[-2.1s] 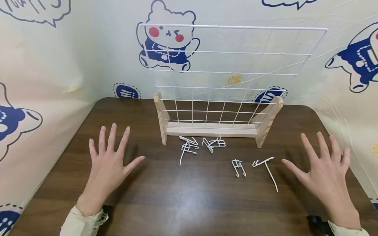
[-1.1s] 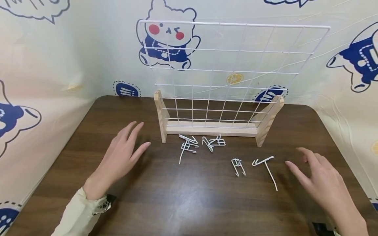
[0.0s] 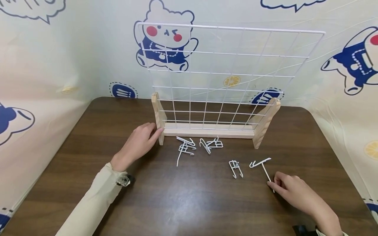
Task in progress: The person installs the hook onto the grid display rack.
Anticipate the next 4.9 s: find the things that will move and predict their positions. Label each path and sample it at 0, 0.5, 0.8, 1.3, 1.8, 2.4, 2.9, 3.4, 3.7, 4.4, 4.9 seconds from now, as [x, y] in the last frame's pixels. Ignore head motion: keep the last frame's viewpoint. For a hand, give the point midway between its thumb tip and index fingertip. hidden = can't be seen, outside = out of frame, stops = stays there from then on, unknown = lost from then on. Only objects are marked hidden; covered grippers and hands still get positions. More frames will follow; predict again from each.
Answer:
long white wire hook: [263, 168] [269, 168] [268, 168] [269, 166] [269, 166] [269, 166] [264, 161] [262, 159] [261, 153] [270, 118] [284, 94]
left hand: [154, 132] [152, 131] [153, 131] [155, 131] [155, 124] [157, 120] stops
right hand: [268, 186] [269, 186] [270, 187] [271, 186] [270, 185] [270, 185] [268, 179] [268, 176] [267, 173] [278, 138] [301, 110]

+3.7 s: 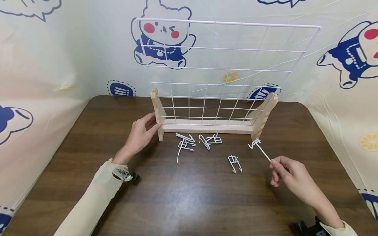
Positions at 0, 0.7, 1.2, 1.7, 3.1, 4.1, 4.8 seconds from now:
long white wire hook: [259, 147] [268, 112] [281, 88] [279, 79] [279, 87] stops
right hand: [265, 166] [275, 132] [298, 104] [303, 87] [274, 112] [256, 148] [233, 160]

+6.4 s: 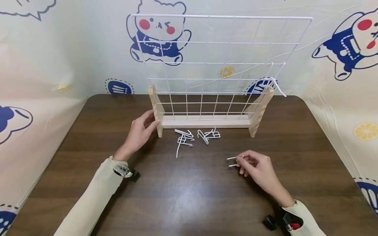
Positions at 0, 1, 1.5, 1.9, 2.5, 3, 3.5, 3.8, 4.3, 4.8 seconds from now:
short white wire hook: [235, 161] [237, 161] [237, 160] [236, 155] [237, 144] [239, 127] [240, 106] [240, 89] [237, 69] [235, 71]
right hand: [232, 160] [235, 161] [235, 161] [235, 158] [235, 146] [238, 129] [241, 111] [238, 94] [233, 74] [229, 76]

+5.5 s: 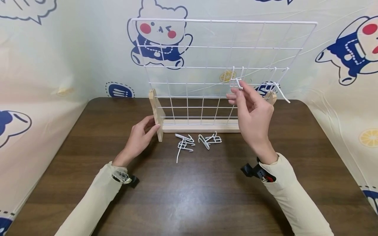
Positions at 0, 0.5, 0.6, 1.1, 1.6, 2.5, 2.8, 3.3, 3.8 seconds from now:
right hand: [233, 85] [236, 94] [238, 95] [240, 102] [232, 109] [215, 126] [210, 133] [211, 140] [216, 140]

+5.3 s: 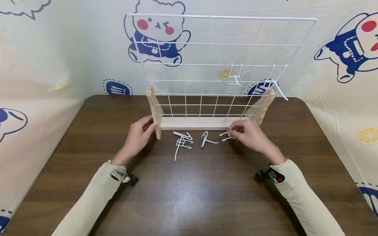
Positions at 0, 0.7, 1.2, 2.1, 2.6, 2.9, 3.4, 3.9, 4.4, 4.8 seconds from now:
short white wire hook: [227, 136] [229, 134] [230, 134] [231, 134] [230, 133] [229, 134] [224, 134] [225, 123] [228, 104] [228, 98]
right hand: [223, 133] [225, 131] [225, 130] [225, 129] [224, 129] [224, 130] [219, 130] [223, 121] [228, 102] [229, 97]

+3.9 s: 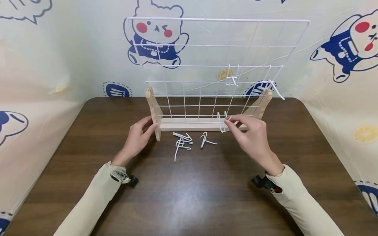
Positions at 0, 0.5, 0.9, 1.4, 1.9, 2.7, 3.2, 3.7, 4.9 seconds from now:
short white wire hook: [223, 123] [227, 104] [226, 99] [226, 100] [223, 102] stops
right hand: [222, 121] [226, 103] [227, 98] [226, 99] [223, 103] [218, 111] [221, 110] [227, 111] [213, 134]

